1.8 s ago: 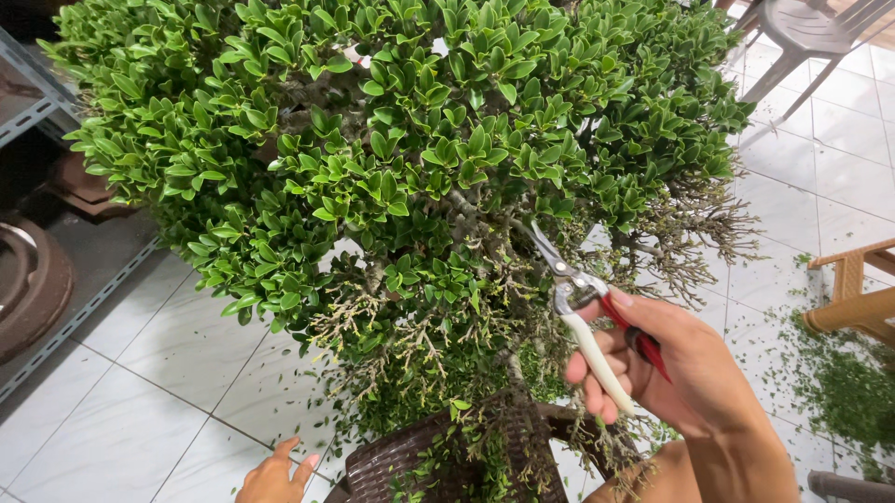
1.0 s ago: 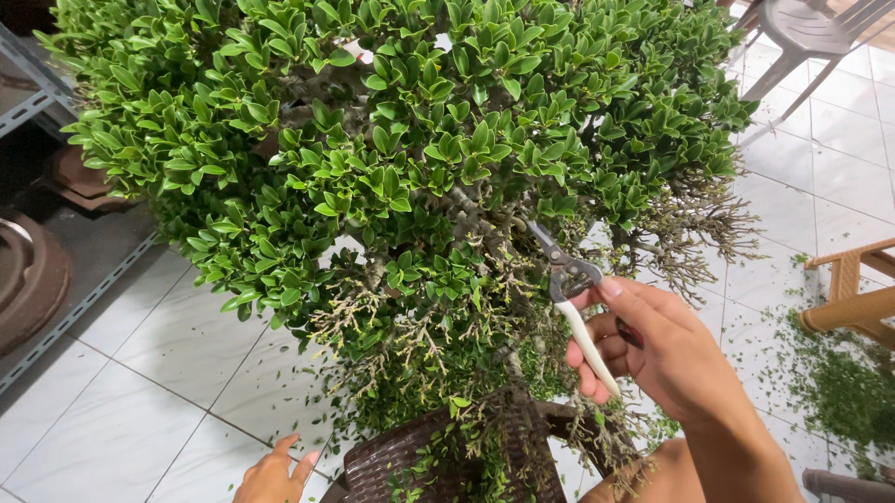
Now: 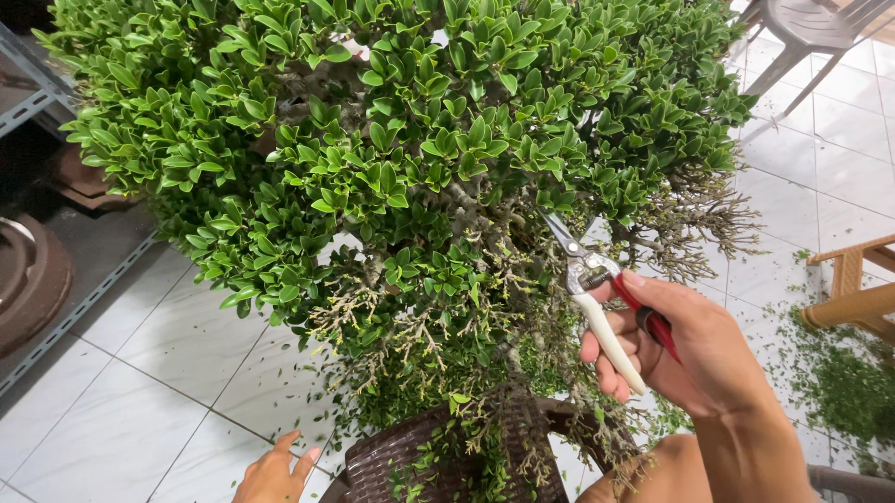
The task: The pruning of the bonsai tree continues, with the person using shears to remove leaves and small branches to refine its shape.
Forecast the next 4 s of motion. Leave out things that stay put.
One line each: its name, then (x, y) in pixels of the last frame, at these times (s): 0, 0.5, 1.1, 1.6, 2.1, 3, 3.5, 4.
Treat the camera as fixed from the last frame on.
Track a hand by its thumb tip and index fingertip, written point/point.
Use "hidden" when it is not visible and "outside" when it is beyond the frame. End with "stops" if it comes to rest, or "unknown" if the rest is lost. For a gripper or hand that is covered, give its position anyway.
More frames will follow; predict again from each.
pruning shears with red and white handles: (600, 289) (601, 285) (610, 235) (588, 225) (585, 225) (582, 226) (586, 227) (581, 221)
left hand: (319, 451)/(297, 440) (318, 453)/(297, 441) (319, 452)/(298, 438) (313, 459)/(299, 487) (318, 451)/(307, 456) (319, 453)/(307, 467) (318, 452)/(306, 453) (316, 454)/(306, 461)
right hand: (626, 289)/(591, 317) (626, 281)/(599, 313) (610, 278)/(622, 219) (584, 260)/(595, 206) (583, 259)/(593, 213) (582, 259)/(592, 214) (584, 257)/(599, 207) (582, 252)/(594, 206)

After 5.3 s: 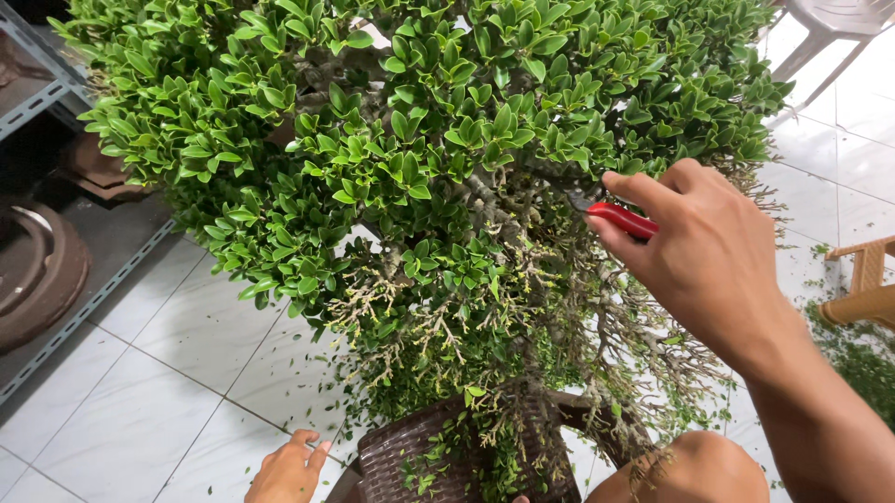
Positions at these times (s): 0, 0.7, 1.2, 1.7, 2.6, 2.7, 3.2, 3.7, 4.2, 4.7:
pruning shears with red and white handles: (601, 207) (729, 257) (848, 253) (827, 254) (751, 287) (753, 283) (720, 284) (654, 258) (649, 244) (651, 241)
left hand: (329, 446)/(318, 471) (498, 235)/(502, 190) (518, 192)/(502, 227) (504, 194)/(503, 199) (501, 190)/(493, 187) (501, 191)/(492, 183) (520, 181)/(516, 209) (286, 409)/(296, 389) (237, 426)/(229, 414) (237, 426)/(229, 413)
right hand: (596, 235)/(614, 190) (716, 278)/(752, 228) (835, 287)/(861, 235) (811, 287)/(843, 235) (747, 327)/(765, 269) (748, 322)/(773, 264) (718, 319)/(726, 271) (659, 279)/(647, 268) (659, 265)/(650, 272) (656, 259)/(652, 270)

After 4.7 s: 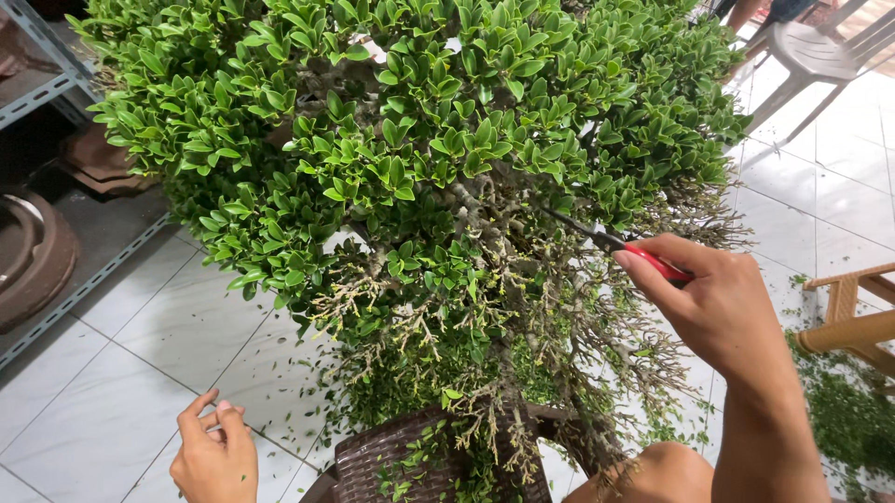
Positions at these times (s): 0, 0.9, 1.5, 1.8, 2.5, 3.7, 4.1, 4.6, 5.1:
pruning shears with red and white handles: (622, 250) (615, 243) (617, 231) (668, 252) (657, 248) (693, 272) (674, 350) (610, 319) (607, 315)
left hand: (222, 414)/(215, 401) (234, 419)/(232, 405) (234, 419)/(234, 406) (237, 420)/(236, 406) (245, 421)/(245, 408) (362, 360)/(357, 338) (559, 235)/(546, 240) (542, 221)/(548, 225) (569, 228)/(564, 235)
right hand: (625, 266)/(623, 277) (608, 275)/(633, 228) (613, 263)/(628, 225) (672, 289)/(684, 237) (662, 279)/(668, 234) (689, 300)/(720, 251) (669, 383)/(698, 338) (601, 341)/(623, 313) (594, 338)/(618, 311)

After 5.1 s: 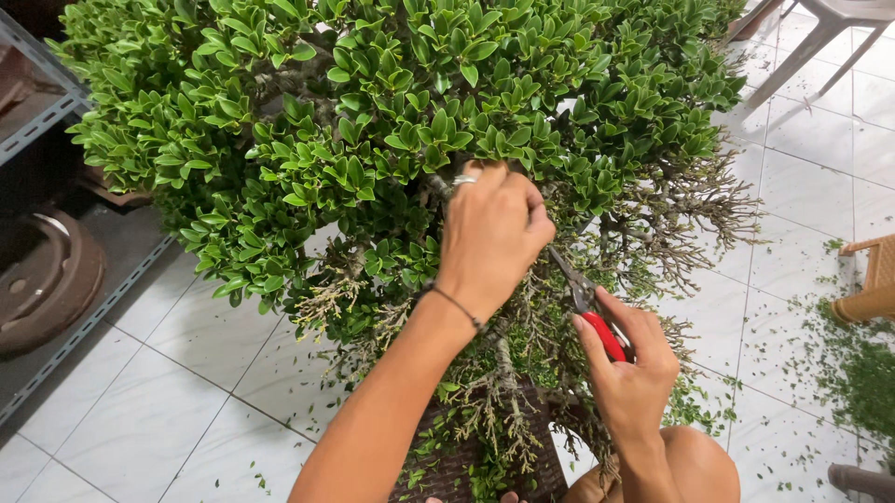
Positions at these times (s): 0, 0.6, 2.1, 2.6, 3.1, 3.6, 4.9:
pruning shears with red and white handles: (590, 305) (597, 339) (623, 375) (624, 372) (619, 360) (592, 323) (637, 290)
left hand: (543, 217)/(538, 225) (482, 401)/(476, 363) (520, 289)/(521, 285) (551, 317)/(538, 305) (551, 321)/(546, 315) (543, 326)/(539, 322) (397, 460)/(384, 429)
right hand: (578, 328)/(601, 299) (596, 364)/(609, 334) (619, 403)/(632, 372) (621, 397)/(633, 368) (617, 387)/(626, 357) (599, 344)/(589, 347) (647, 314)/(650, 289)

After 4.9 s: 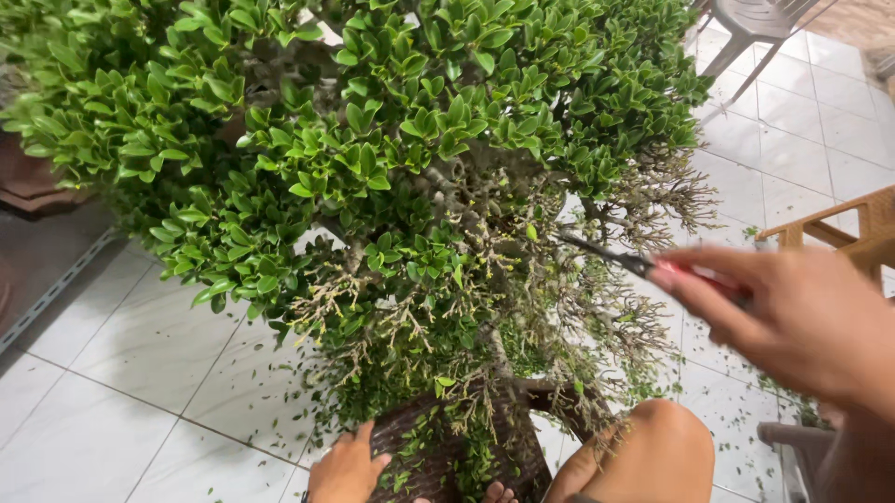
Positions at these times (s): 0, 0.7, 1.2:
pruning shears with red and white handles: (649, 270) (541, 221) (539, 223)
left hand: (391, 463)/(372, 433) (409, 453)/(394, 421) (410, 454)/(394, 420)
right hand: (664, 291)/(657, 269) (546, 217)/(630, 261) (543, 219)/(616, 263)

